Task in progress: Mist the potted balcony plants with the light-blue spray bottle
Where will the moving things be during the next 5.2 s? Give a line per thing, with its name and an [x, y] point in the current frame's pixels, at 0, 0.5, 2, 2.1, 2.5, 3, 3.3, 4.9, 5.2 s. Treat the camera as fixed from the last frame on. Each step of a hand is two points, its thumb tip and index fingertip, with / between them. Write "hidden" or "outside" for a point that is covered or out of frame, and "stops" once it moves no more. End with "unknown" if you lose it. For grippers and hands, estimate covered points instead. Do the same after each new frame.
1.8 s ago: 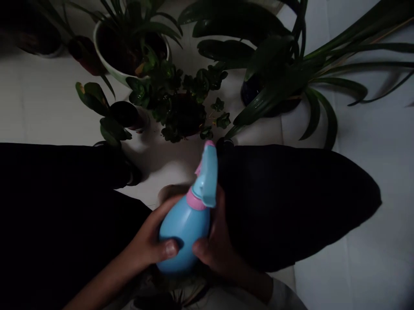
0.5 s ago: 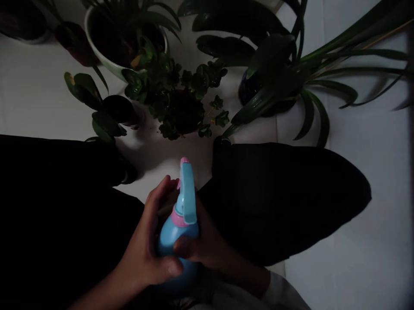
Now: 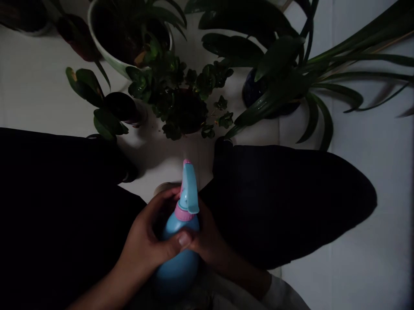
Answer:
light-blue spray bottle with pink trigger: [180, 234] [180, 238] [181, 235] [181, 236] [184, 235] [184, 240] [184, 237] [174, 246] [177, 241]
left hand: [189, 228]/[182, 191] [192, 224]/[181, 184] [193, 249]/[186, 184] [194, 251]/[187, 187] [195, 246]/[189, 199] [194, 259]/[193, 201] [195, 254]/[195, 201] [192, 241]/[190, 198] unknown
right hand: [169, 243]/[175, 199] [167, 240]/[175, 189] [171, 260]/[178, 191] [170, 261]/[178, 193] [176, 260]/[178, 204] [168, 283]/[180, 210] [169, 273]/[180, 205] unknown

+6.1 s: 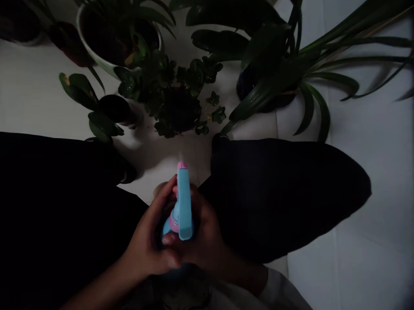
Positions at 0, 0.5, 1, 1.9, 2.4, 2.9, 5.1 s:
light-blue spray bottle with pink trigger: [178, 221] [176, 221] [177, 225] [191, 224] [208, 239] [191, 249] [172, 245]
left hand: [177, 256]/[178, 180] [177, 248]/[178, 178] [178, 233]/[176, 185] [202, 245]/[196, 183] [217, 269]/[215, 194] [196, 262]/[195, 201] [162, 217]/[175, 181]
right hand: [157, 248]/[172, 195] [149, 252]/[172, 188] [149, 251]/[169, 196] [167, 244]/[186, 207] unknown

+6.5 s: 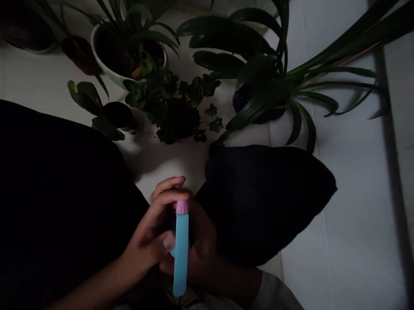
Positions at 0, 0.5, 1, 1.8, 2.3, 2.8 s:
light-blue spray bottle with pink trigger: [180, 249] [179, 245] [179, 244] [186, 228] [187, 218] [188, 230]
left hand: [178, 230]/[188, 198] [177, 227]/[186, 196] [177, 227]/[187, 197] [181, 197]/[189, 182] [178, 190]/[189, 192] [172, 188]/[190, 187]

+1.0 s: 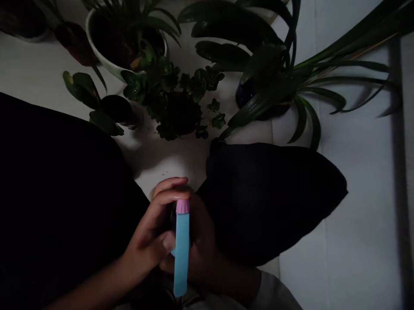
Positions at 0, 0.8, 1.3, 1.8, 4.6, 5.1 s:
light-blue spray bottle with pink trigger: [180, 249] [187, 228] [188, 218] [189, 230] [208, 224] [195, 225]
left hand: [178, 230]/[189, 197] [182, 197]/[190, 180] [179, 188]/[190, 190] [173, 187]/[191, 185] unknown

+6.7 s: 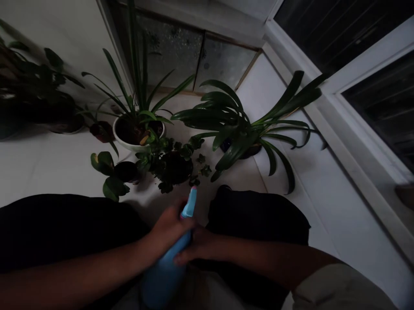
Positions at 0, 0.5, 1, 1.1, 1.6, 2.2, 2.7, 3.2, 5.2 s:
light-blue spray bottle with pink trigger: [171, 254] [176, 236] [178, 239] [179, 242] [175, 234] [169, 227] [171, 223] [172, 239] [178, 194]
left hand: [194, 215]/[194, 205] [183, 189]/[183, 200] [185, 193]/[185, 202] [184, 194]/[185, 203] [181, 187]/[182, 197] [176, 184]/[179, 190] [180, 185]/[181, 190] [182, 191]/[182, 200] [175, 197]/[176, 192]
right hand: [169, 265]/[168, 245] [168, 222]/[172, 219] [169, 228]/[175, 225] [170, 228]/[174, 226] [167, 219]/[170, 220] [157, 224]/[169, 218] [159, 230]/[172, 220] [164, 226]/[170, 225] [173, 198]/[178, 184]

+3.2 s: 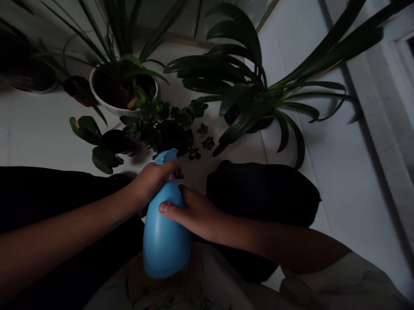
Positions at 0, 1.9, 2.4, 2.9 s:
light-blue spray bottle with pink trigger: [166, 219] [177, 168] stops
left hand: [178, 165]/[179, 175] [174, 170]/[175, 165] unknown
right hand: [155, 206]/[165, 202] [172, 171]/[177, 157] [175, 168]/[179, 157] unknown

